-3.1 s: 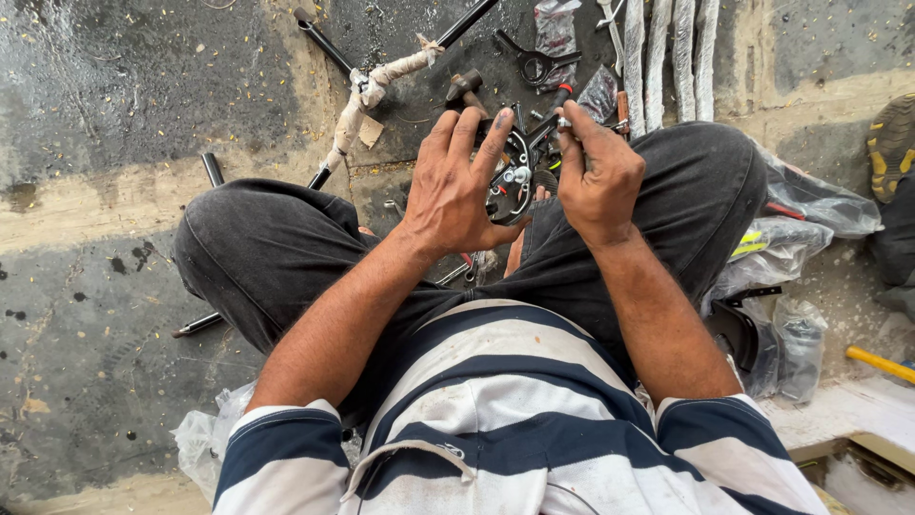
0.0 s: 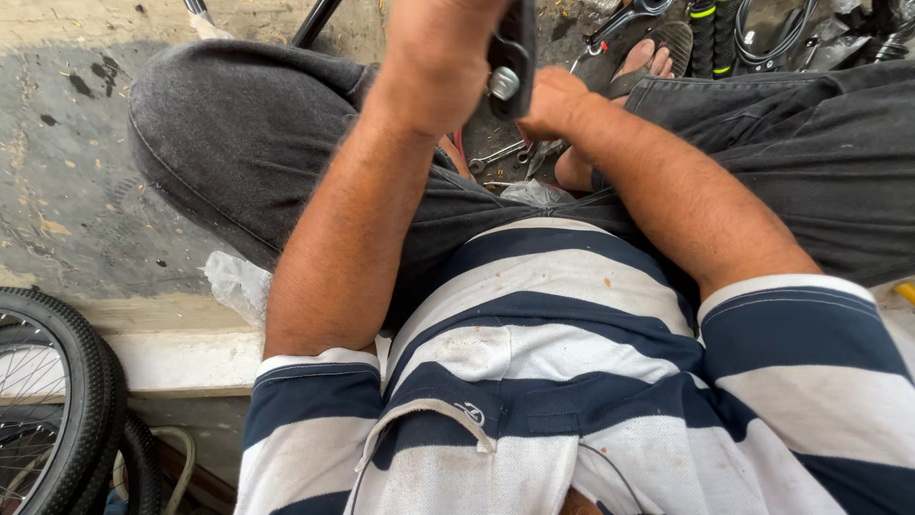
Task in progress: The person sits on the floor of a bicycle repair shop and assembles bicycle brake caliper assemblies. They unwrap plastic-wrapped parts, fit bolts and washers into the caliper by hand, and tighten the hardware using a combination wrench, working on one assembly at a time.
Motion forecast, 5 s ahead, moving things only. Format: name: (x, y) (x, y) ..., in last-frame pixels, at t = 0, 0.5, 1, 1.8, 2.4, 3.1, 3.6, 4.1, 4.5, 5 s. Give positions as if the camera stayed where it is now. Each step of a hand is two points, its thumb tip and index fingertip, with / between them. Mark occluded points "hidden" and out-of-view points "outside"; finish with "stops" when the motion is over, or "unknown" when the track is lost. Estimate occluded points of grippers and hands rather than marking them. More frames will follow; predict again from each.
black brake caliper: hidden outside outside outside outside (703, 97) (726, 165) (683, 89) (643, 71) (661, 88)
silver combination socket wrench: hidden hidden hidden outside outside outside (854, 236) (797, 167) (745, 174) (834, 236)
right hand: (518, 126)/(505, 108) (570, 54)/(575, 25) outside outside outside (774, 182)/(804, 165) (766, 186)/(783, 124) (814, 96)/(807, 69) (719, 135)/(716, 100) (756, 170)/(760, 144)

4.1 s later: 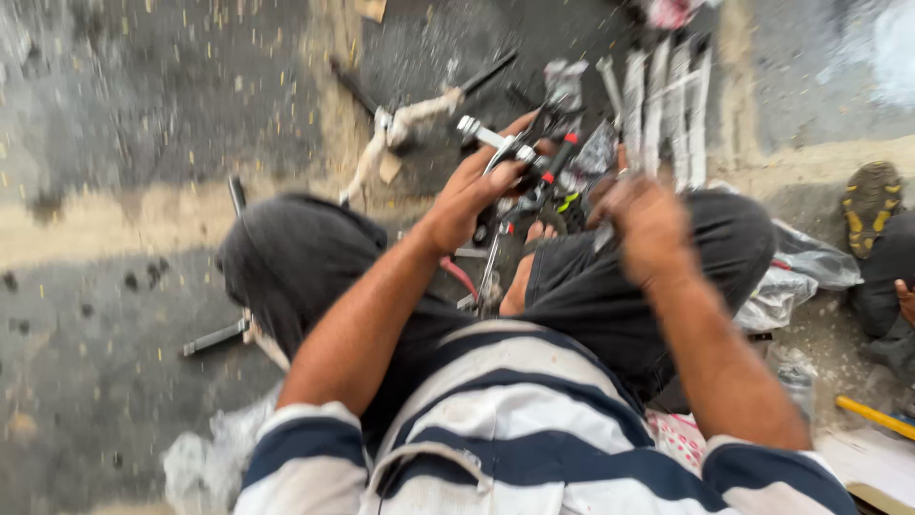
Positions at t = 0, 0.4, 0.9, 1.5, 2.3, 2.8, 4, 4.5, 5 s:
black brake caliper: (515, 157) (499, 160) (514, 173) (537, 198) (539, 189) (517, 172) (530, 192) (532, 203) (515, 171)
silver combination socket wrench: (612, 217) (567, 211) (602, 200) (638, 149) (576, 208) (589, 190) (640, 160) (576, 214) (591, 193)
left hand: (504, 172)/(529, 120) (483, 166)/(509, 122) (499, 180)/(525, 145) (534, 213)/(553, 180) (510, 195)/(552, 163) (486, 160)/(538, 149) (529, 203)/(548, 173) (533, 215)/(561, 182) (491, 171)/(530, 143)
right hand: (609, 192)/(602, 184) (567, 212)/(557, 196) (576, 203)/(575, 194) (558, 210)/(603, 177) (563, 220)/(578, 215) (577, 206)/(592, 192) (568, 214)/(608, 184) (564, 211)/(576, 214) (567, 203)/(578, 209)

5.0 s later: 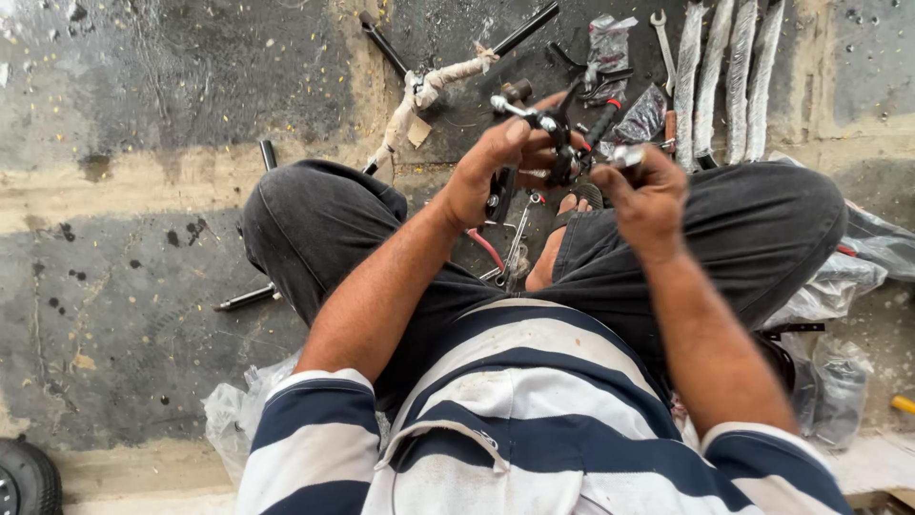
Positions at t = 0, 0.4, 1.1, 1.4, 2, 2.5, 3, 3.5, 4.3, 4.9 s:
black brake caliper: (543, 132) (537, 121) (549, 125) (541, 134) (544, 132) (577, 110) (544, 171) (534, 133) (508, 127) (540, 182)
silver combination socket wrench: (626, 159) (611, 153) (634, 140) (614, 150) (627, 138) (694, 107) (572, 133) (579, 103) (579, 185) (625, 181)
left hand: (516, 130)/(561, 101) (490, 119)/(546, 92) (515, 130)/(557, 96) (529, 153)/(553, 96) (520, 145)/(553, 98) (439, 56)/(498, 80) (551, 206)/(572, 182) (536, 163)/(544, 142) (527, 192)/(523, 152) (527, 214)/(529, 199)
right hand: (599, 168)/(612, 176) (601, 164)/(568, 165) (599, 147)/(597, 142) (590, 149)/(586, 149) (611, 135)/(579, 135) (641, 132)/(633, 113) (563, 160)/(555, 127) (584, 150)/(575, 139) (574, 191)/(569, 199) (559, 236)/(579, 209)

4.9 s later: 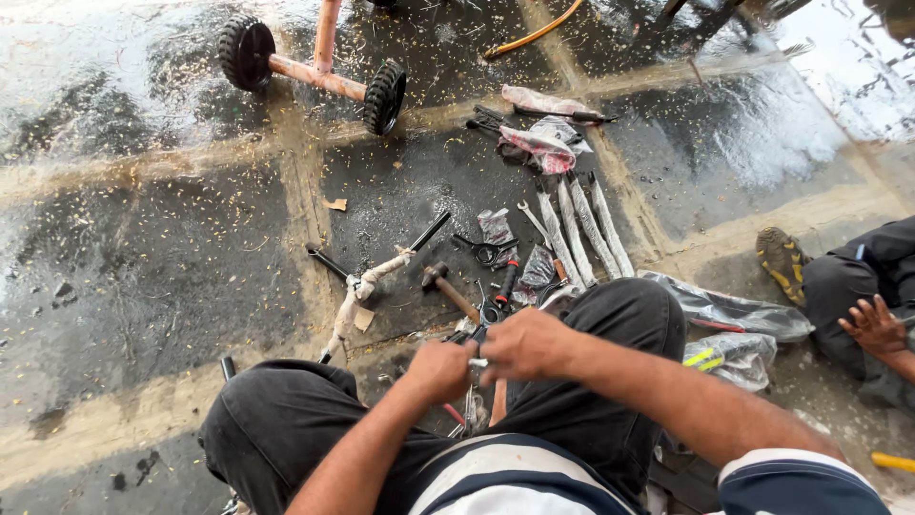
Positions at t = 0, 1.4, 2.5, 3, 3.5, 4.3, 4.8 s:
black brake caliper: (469, 340) (472, 342) (466, 317) (462, 320) (447, 311) (414, 306) (411, 312)
silver combination socket wrench: (526, 323) (528, 329) (500, 311) (494, 325) (520, 264) (514, 276) (511, 269)
left hand: (466, 370)/(465, 357) (469, 363)/(468, 331) (449, 307)/(470, 300) (448, 305)/(471, 295) (442, 298)/(457, 291) (451, 305)/(454, 303) (459, 310)/(460, 309)
right hand: (491, 381)/(501, 353) (492, 338)/(469, 330) (478, 314)/(468, 296) (465, 318)/(463, 303) (464, 316)/(485, 311) (459, 325)/(473, 322) (474, 326)/(486, 323)

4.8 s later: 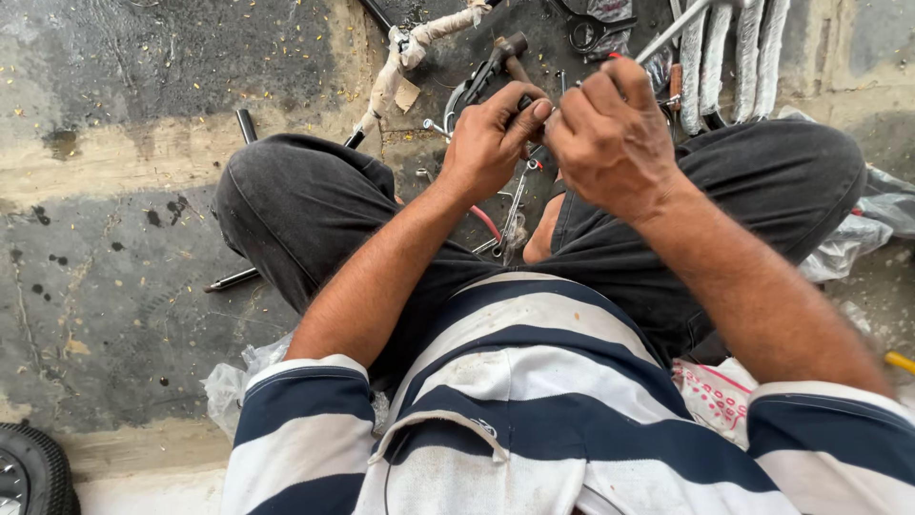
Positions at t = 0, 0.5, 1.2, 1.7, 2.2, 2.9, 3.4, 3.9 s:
black brake caliper: (479, 92) (489, 97) (487, 94) (480, 102) (490, 100) (482, 110) (516, 100) (528, 121)
silver combination socket wrench: (646, 54) (668, 75) (663, 65) (657, 74) (558, 142) (662, 110) (651, 139) (586, 108)
left hand: (547, 102)/(546, 102) (550, 102)/(550, 105) (549, 104)/(550, 106) (548, 104)/(549, 109) (544, 99)/(546, 107) (557, 124)/(555, 124) (504, 55)/(525, 84) (487, 43)/(486, 40)
right hand: (560, 130)/(578, 130) (564, 141)/(584, 142) (561, 142)/(579, 142) (560, 146)/(575, 137) (538, 146)/(537, 150) (558, 160)/(578, 164) (562, 168)/(586, 141) (543, 113)/(547, 103)

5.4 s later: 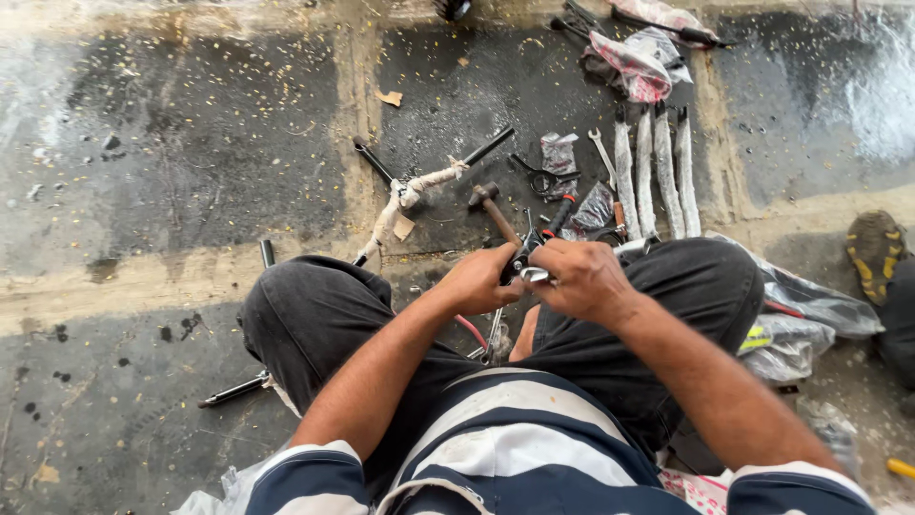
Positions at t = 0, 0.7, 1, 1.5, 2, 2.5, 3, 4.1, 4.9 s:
black brake caliper: (520, 257) (513, 248) (518, 256) (508, 262) (482, 239) (485, 243) (472, 219) (485, 234) (490, 232)
silver combination socket wrench: (589, 260) (567, 261) (581, 258) (568, 249) (584, 261) (572, 198) (582, 201) (519, 249) (529, 252)
left hand: (524, 292)/(514, 266) (519, 271)/(536, 233) (510, 233)/(534, 242) (499, 221)/(525, 231) (479, 210)/(494, 213) (496, 227)/(506, 232) (501, 219)/(507, 225) stops
right hand: (524, 285)/(540, 270) (527, 276)/(523, 230) (521, 256)/(524, 228) (505, 249)/(512, 225) (508, 250)/(536, 235) (518, 247)/(523, 243) (514, 247)/(529, 246) (502, 244)/(500, 250) (512, 254)/(516, 257)

